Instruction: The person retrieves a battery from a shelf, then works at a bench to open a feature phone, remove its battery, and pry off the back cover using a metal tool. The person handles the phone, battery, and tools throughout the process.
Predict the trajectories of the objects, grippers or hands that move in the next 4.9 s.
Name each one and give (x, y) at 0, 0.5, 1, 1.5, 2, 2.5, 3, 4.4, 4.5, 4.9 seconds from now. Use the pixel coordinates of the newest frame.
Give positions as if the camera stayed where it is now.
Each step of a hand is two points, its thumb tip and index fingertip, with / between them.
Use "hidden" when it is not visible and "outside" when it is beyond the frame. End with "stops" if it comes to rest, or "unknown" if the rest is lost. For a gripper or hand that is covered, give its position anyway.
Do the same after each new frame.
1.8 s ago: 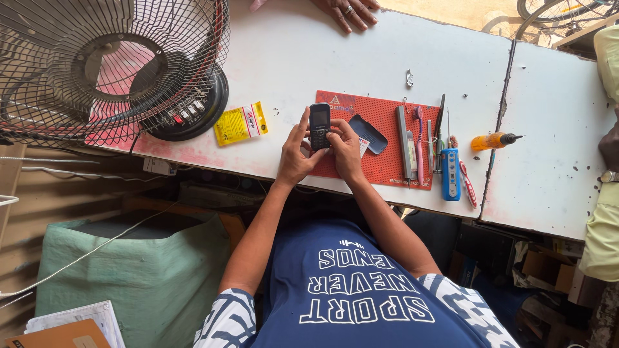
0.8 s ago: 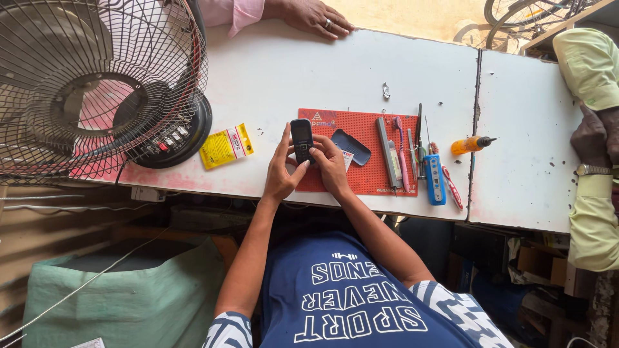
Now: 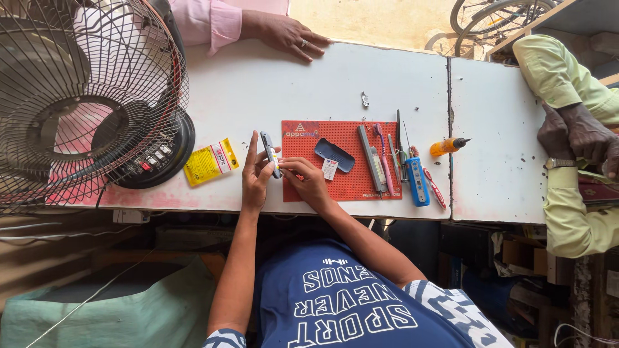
black feature phone: (271, 155) (271, 158) (275, 155) (293, 167) (313, 193) (321, 200) (317, 190) (309, 176) (301, 167) (293, 152)
yellow and white phone battery: (274, 158) hidden hidden hidden hidden hidden (320, 193) (314, 178) (306, 170) (297, 155)
left hand: (272, 164)/(254, 132) (271, 165)/(257, 137) (285, 165)/(257, 141) (298, 179)/(284, 150) (314, 202)/(300, 162) (326, 211)/(315, 172) (318, 199)/(305, 168) (314, 184)/(294, 154) (306, 174)/(284, 146) (297, 158)/(273, 130)
right hand: (282, 172)/(279, 164) (279, 178)/(277, 170) (286, 177)/(283, 167) (298, 189)/(301, 184) (321, 219)/(320, 208) (329, 227)/(332, 219) (340, 210)/(338, 200) (348, 187)/(346, 178) (378, 166)/(376, 160) (385, 169)/(387, 161)

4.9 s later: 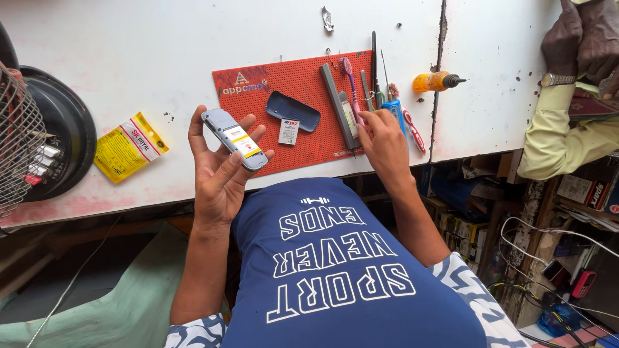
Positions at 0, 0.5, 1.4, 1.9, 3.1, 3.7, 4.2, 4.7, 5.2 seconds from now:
black feature phone: (234, 139) (231, 140) (231, 141) (235, 145) (230, 139) (229, 139) (229, 143) (151, 192) (132, 197)
yellow and white phone battery: (241, 142) (236, 143) (239, 145) (245, 149) (239, 142) (234, 140) (235, 143) (158, 143) (130, 150)
flat metal pry tool: (349, 117) (348, 114) (317, 149) (314, 151) (326, 150) (287, 138) (281, 145) (190, 114) (171, 106)
left hand: (240, 152)/(198, 107) (231, 154)/(196, 110) (233, 159)/(194, 105) (245, 167)/(193, 107) (237, 157)/(188, 108) (230, 151)/(198, 110) (231, 150)/(200, 115) (150, 190)/(116, 178) (128, 198)/(88, 185)
right hand: (359, 127)/(361, 117) (346, 129)/(353, 116) (299, 163)/(299, 155) (285, 166)/(282, 155) (287, 156)/(296, 147) (267, 154)/(262, 129) (254, 155)/(247, 141) (173, 134)/(161, 122) (155, 124)/(143, 110)

